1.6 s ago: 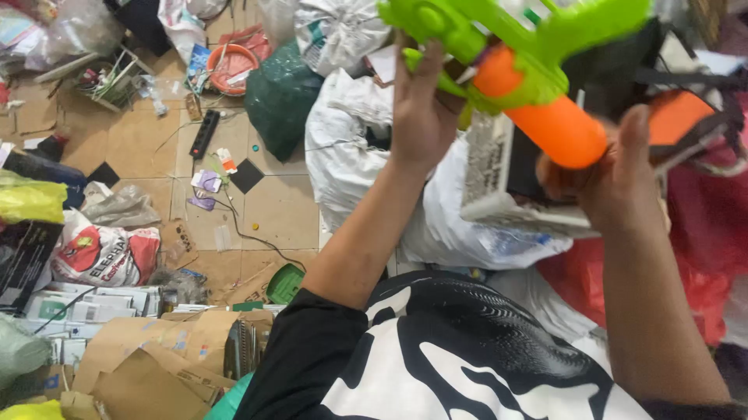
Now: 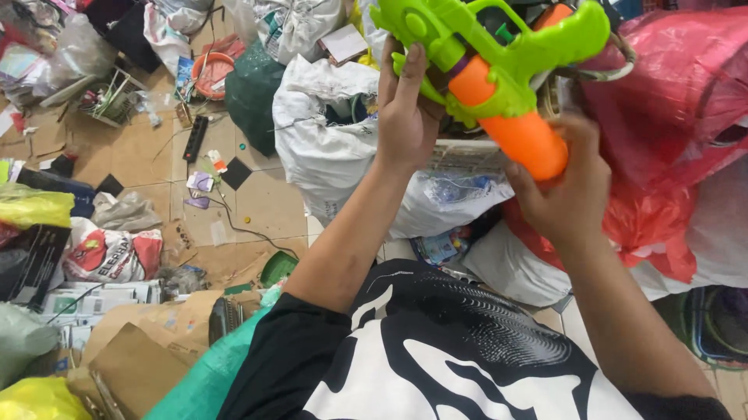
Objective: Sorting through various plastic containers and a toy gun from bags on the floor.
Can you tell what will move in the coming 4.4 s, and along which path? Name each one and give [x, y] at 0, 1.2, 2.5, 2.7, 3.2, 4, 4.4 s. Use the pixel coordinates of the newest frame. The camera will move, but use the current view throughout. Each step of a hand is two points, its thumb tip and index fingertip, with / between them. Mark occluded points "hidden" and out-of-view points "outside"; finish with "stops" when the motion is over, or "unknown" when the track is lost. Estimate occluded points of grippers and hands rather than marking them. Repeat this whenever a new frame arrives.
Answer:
green and orange toy water gun: [485, 76] [294, 70] [296, 258] [302, 264] [330, 240] [492, 118] [472, 30]
left hand: [410, 57]/[412, 22] [253, 51]/[264, 38] [252, 256]/[249, 235] [263, 259]/[263, 232] [298, 230]/[294, 192] [480, 108]/[484, 49] [416, 51]/[396, 20]
right hand: [529, 164]/[546, 139] [323, 68]/[301, 46] [327, 238]/[295, 225] [333, 249]/[299, 232] [385, 235]/[342, 211] [498, 190]/[496, 181] [498, 87]/[522, 71]

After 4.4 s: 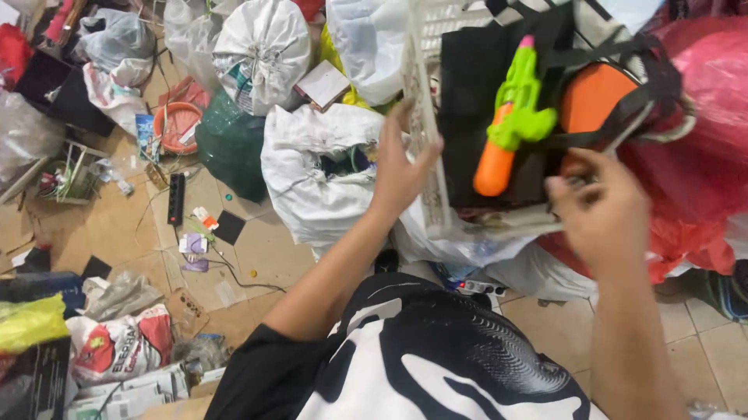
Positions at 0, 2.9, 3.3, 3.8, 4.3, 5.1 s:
green and orange toy water gun: [511, 117] [496, 131] [475, 134] [336, 181] [217, 30] [205, 3]
white plastic basket of bags: [526, 117] [516, 160] [505, 142] [378, 161] [257, 31] [242, 10]
left hand: [446, 145]/[411, 105] [396, 250]/[384, 217] [447, 232]/[426, 203] [318, 279]/[310, 248] [206, 112]/[202, 90] [236, 143]/[220, 138]
right hand: [556, 184]/[580, 160] [598, 222]/[597, 211] [569, 232]/[575, 194] [447, 272]/[451, 233] [300, 124]/[312, 105] [392, 269]/[396, 264]

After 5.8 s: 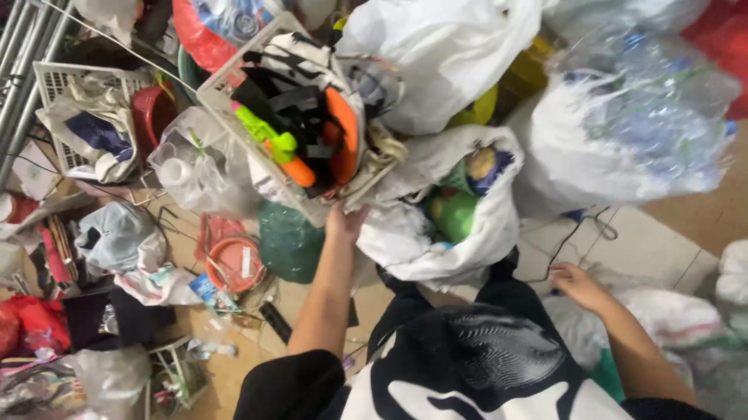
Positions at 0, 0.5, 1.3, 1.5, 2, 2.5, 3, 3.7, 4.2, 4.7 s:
green and orange toy water gun: [273, 144] [240, 144] [314, 174] [384, 147] [414, 157] [413, 151] [397, 145] [375, 148] [325, 233] [244, 298]
white plastic basket of bags: [302, 117] [273, 128] [363, 193] [416, 175] [437, 175] [435, 171] [418, 161] [407, 162] [370, 225] [282, 275]
large white plastic bag: [442, 58] [442, 58] [442, 58] [442, 58] [424, 29] [483, 38] [479, 56] [449, 44] stops
left hand: [335, 198]/[342, 196] [299, 216]/[305, 210] [337, 266]/[340, 248] [363, 254]/[364, 252] [343, 61]/[315, 35] [419, 75]/[415, 46] [388, 70]/[393, 47] [366, 201]/[367, 173] [335, 274]/[332, 263] [309, 305]/[306, 291]
right hand: [555, 274]/[551, 264] [525, 316]/[528, 304] [488, 268]/[483, 260] [465, 260]/[476, 254] [457, 275]/[469, 283] [453, 270]/[460, 272] [445, 260]/[453, 258] [456, 260]/[459, 263] [463, 261]/[473, 254] [373, 261]/[370, 234]

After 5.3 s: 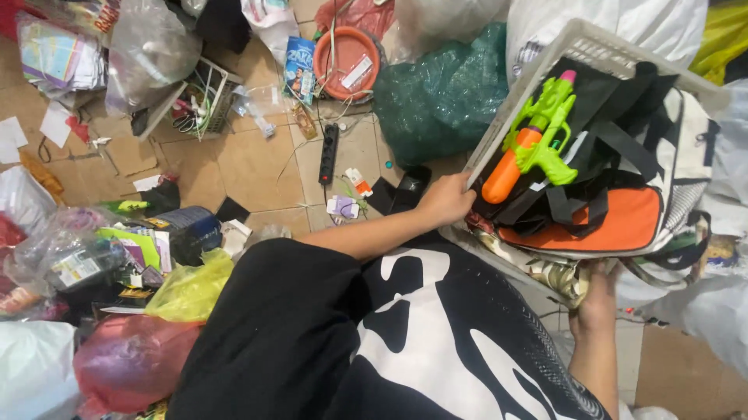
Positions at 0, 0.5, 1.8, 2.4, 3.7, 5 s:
green and orange toy water gun: [533, 138] [506, 121] [473, 136] [476, 124] [422, 251] [530, 248]
white plastic basket of bags: [584, 157] [556, 149] [525, 157] [530, 148] [488, 241] [601, 262]
left hand: [471, 192]/[476, 177] [443, 175]/[447, 164] [423, 199]/[425, 182] [423, 188]/[425, 166] [411, 324]/[406, 317] [484, 317]/[482, 288]
right hand: [604, 265]/[621, 254] [546, 239]/[554, 225] [536, 240]/[537, 228] [534, 236]/[535, 222] [554, 310]/[542, 285] [634, 335]/[625, 305]

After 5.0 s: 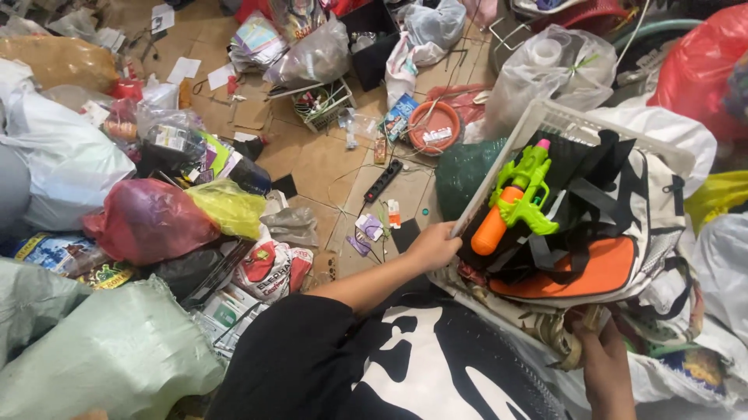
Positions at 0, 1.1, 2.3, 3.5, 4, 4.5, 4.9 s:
green and orange toy water gun: [515, 198] [502, 198] [487, 170] [524, 161] [468, 80] [490, 84] [484, 44]
white plastic basket of bags: [567, 228] [553, 227] [536, 192] [559, 194] [495, 101] [520, 107] [535, 54]
left hand: [457, 240]/[466, 225] [451, 242]/[457, 232] [440, 219]/[445, 209] [472, 165]/[482, 159] [423, 104]/[426, 107] [440, 102]/[447, 96] [438, 80]/[441, 75]
right hand: [581, 323]/[581, 302] [572, 322]/[576, 299] [565, 288]/[567, 266] [557, 251]/[571, 242] [494, 159]/[505, 154] [522, 176]/[533, 168] [543, 138]/[546, 126]

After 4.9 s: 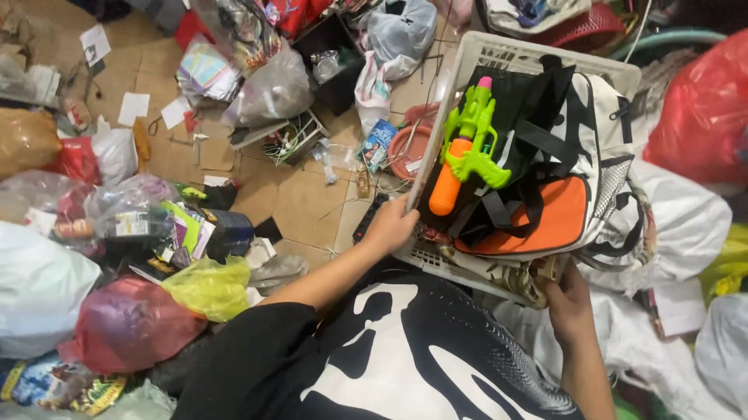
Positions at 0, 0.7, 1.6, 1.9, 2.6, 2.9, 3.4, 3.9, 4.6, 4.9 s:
green and orange toy water gun: [465, 147] [504, 113] [591, 23] [603, 46] [607, 55] [607, 55] [607, 55] [607, 55] hidden hidden
white plastic basket of bags: [526, 163] [547, 136] [602, 64] [602, 78] [607, 84] stops
white woven sack of plastic containers: [631, 379] [631, 379] [631, 379] [631, 379] [631, 379] [631, 379] [631, 379] [616, 391] [626, 402] [641, 399]
left hand: [416, 213]/[419, 196] [446, 135]/[450, 133] [518, 45]/[528, 30] [501, 88]/[521, 67] [426, 163]/[437, 163] [463, 141]/[469, 135] [454, 223]/[463, 217] [576, 389]/[603, 406] [579, 379]/[590, 382] [587, 387]/[598, 388]
right hand: [543, 283]/[545, 258] [540, 220]/[552, 203] [573, 123]/[585, 124] [479, 191]/[483, 186] [432, 348]/[439, 347] [459, 372]/[465, 369] outside outside outside [618, 388]/[631, 387]

